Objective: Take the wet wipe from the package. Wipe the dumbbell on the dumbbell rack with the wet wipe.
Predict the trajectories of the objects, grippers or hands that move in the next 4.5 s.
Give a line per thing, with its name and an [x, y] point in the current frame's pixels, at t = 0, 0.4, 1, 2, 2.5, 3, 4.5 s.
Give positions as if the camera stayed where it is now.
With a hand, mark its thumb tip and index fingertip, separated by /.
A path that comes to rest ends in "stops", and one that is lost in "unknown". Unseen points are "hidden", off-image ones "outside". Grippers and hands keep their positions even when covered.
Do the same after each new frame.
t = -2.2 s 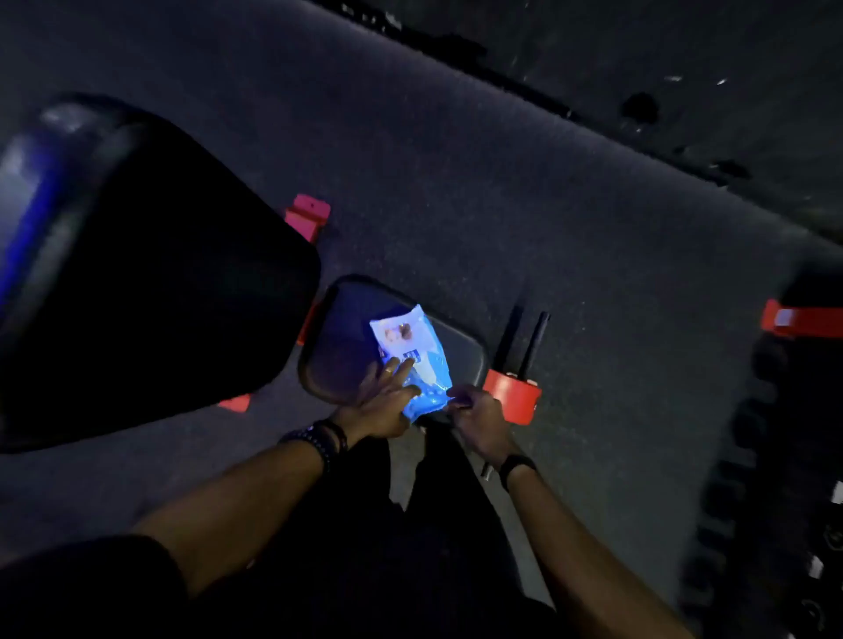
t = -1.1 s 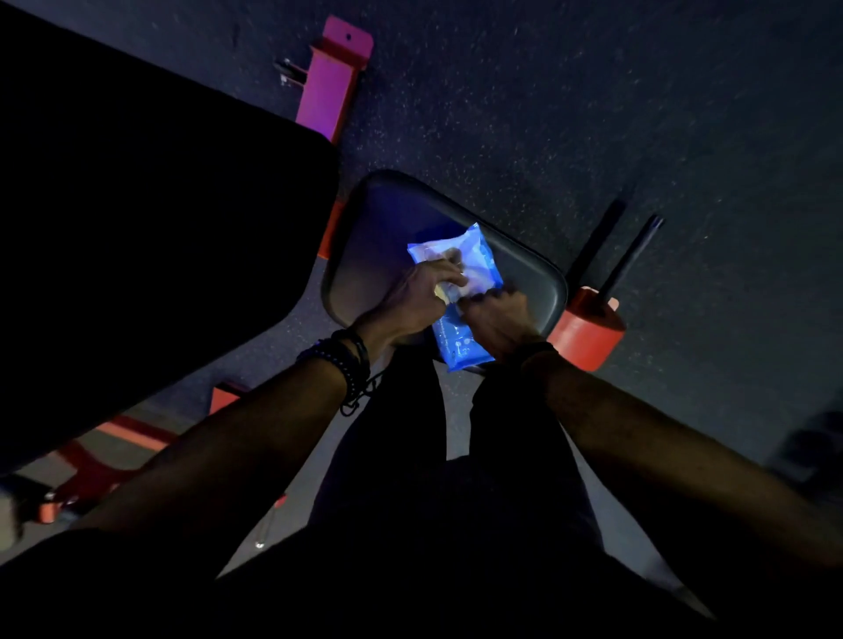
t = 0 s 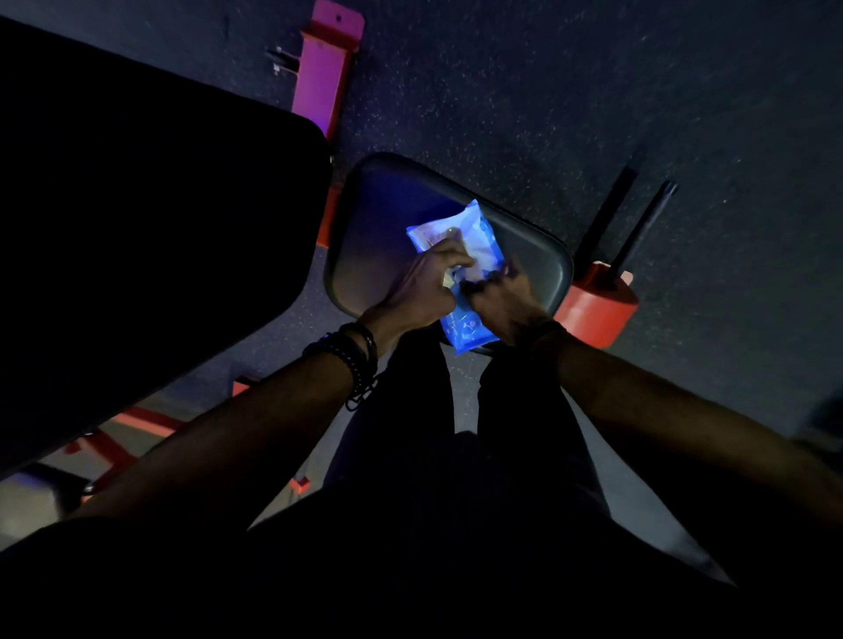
white wet wipe: hidden hidden hidden [812, 343] outside outside outside
left hand: [441, 295]/[466, 269] [439, 296]/[465, 274] [445, 297]/[467, 269] [487, 321]/[536, 274] [727, 509]/[814, 522] outside outside
right hand: [482, 287]/[474, 292] [480, 282]/[476, 294] [480, 278]/[482, 282] [825, 437]/outside outside outside outside

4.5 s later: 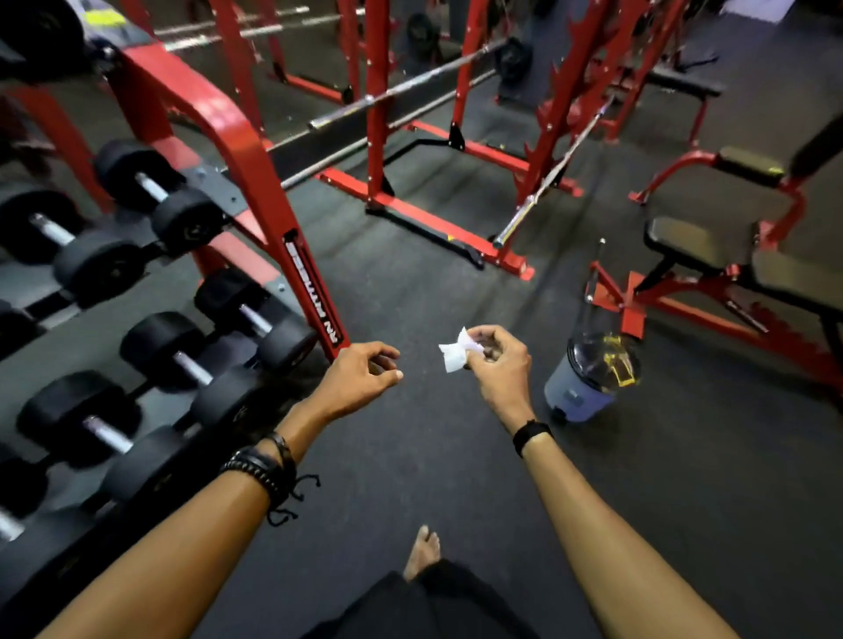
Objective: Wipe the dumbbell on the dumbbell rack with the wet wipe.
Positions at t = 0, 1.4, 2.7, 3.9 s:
white wet wipe: [460, 350] [252, 30] outside hidden
left hand: [405, 364]/[403, 351] [214, 45]/[199, 48] outside outside
right hand: [467, 339]/[465, 330] [251, 27]/[251, 19] [41, 3]/outside [17, 4]/[4, 21]

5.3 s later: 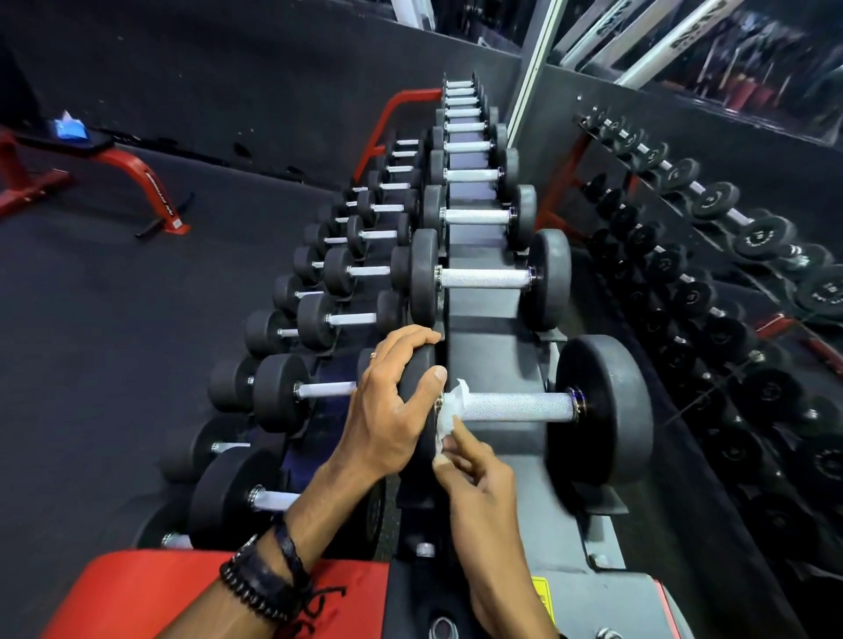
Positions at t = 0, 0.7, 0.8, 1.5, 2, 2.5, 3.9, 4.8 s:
white wet wipe: [449, 411] [464, 420] [455, 378] [469, 424] [489, 394] [457, 398] [546, 402] [547, 409]
right hand: [431, 458]/[431, 416] [468, 441]/[473, 423] [470, 425]/[468, 400] [456, 452]/[472, 402] [502, 431]/[490, 376] [453, 404]/[459, 385] [535, 411]/[537, 413] [557, 405]/[556, 416]

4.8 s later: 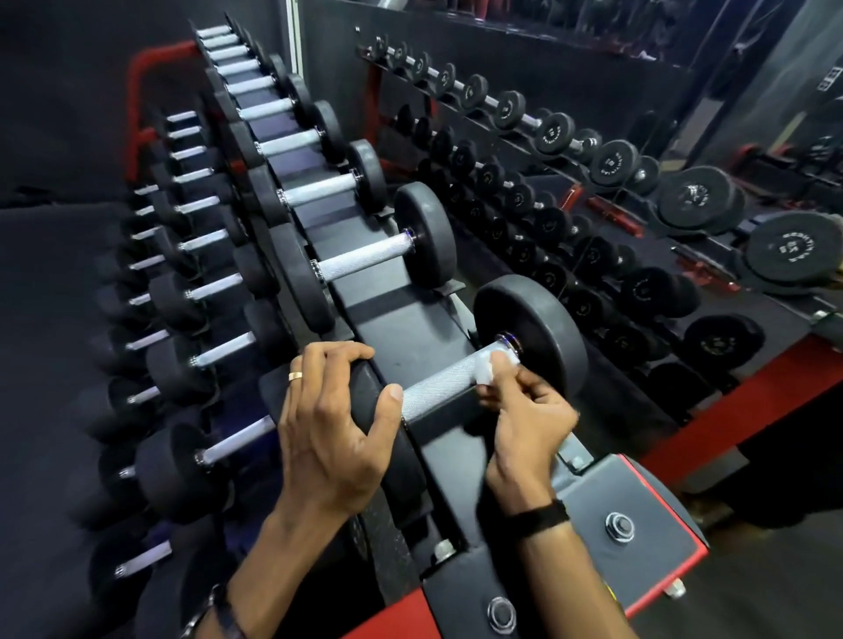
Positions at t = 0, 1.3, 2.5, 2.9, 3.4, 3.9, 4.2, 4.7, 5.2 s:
white wet wipe: [490, 364] [431, 410] [421, 371] [415, 391] [506, 352] [506, 363] [500, 372] [507, 365] [502, 372]
right hand: [496, 356]/[500, 367] [448, 408]/[448, 390] [421, 345]/[409, 356] [404, 384]/[422, 380] [510, 350]/[489, 391] [509, 367]/[505, 366] [497, 367]/[507, 359] [509, 381]/[526, 370] [505, 373]/[509, 358]

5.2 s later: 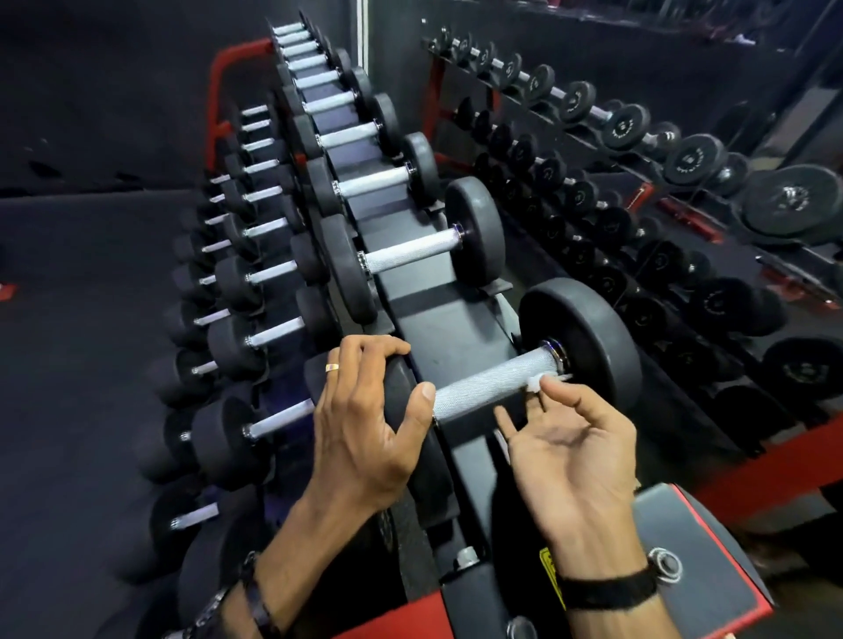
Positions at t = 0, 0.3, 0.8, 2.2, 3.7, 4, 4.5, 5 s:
white wet wipe: [541, 382] [539, 370] [536, 350] [373, 212] [370, 269] [376, 256] [391, 243] [407, 229]
left hand: [424, 383]/[410, 351] [423, 384]/[409, 352] [425, 385]/[409, 351] [356, 220]/[344, 223] [350, 229]/[344, 223] [349, 229]/[343, 222] [351, 228]/[341, 214] [349, 230]/[343, 223]
right hand: [545, 384]/[551, 367] [528, 323]/[536, 333] [537, 336]/[522, 344] [389, 237]/[366, 215] [366, 287]/[369, 281] [379, 257]/[388, 253] [368, 218]/[356, 242] [400, 253]/[396, 246]

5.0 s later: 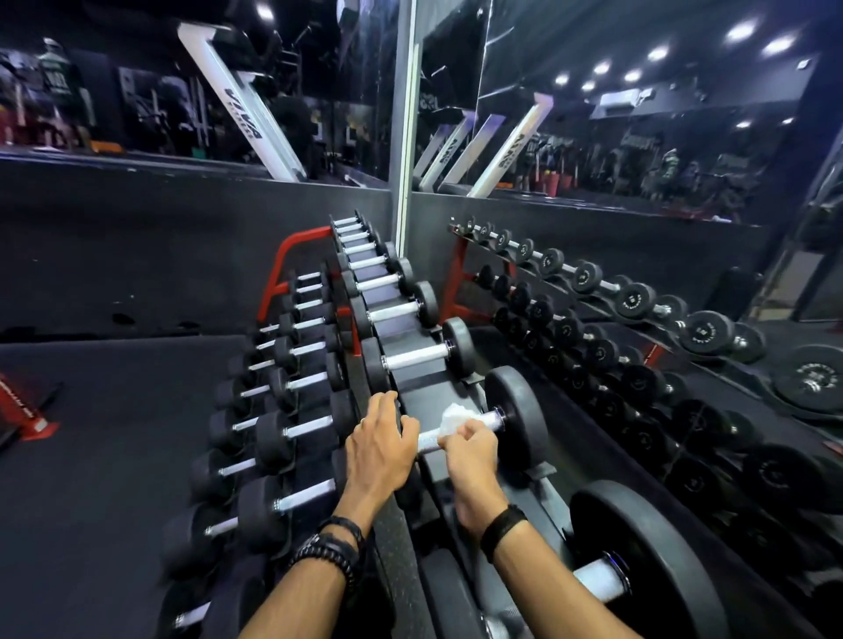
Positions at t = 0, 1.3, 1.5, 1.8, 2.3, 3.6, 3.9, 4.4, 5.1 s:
white wet wipe: [457, 418] [471, 413] [427, 425] [453, 419] hidden [450, 430] [430, 448] [457, 449] [433, 435]
right hand: [450, 440]/[447, 434] [466, 489]/[477, 432] [438, 484]/[436, 440] [440, 475]/[432, 435] [437, 465]/[430, 434] [422, 455]/[439, 425] [433, 467]/[431, 452] [459, 435]/[454, 430] [436, 424]/[428, 428]

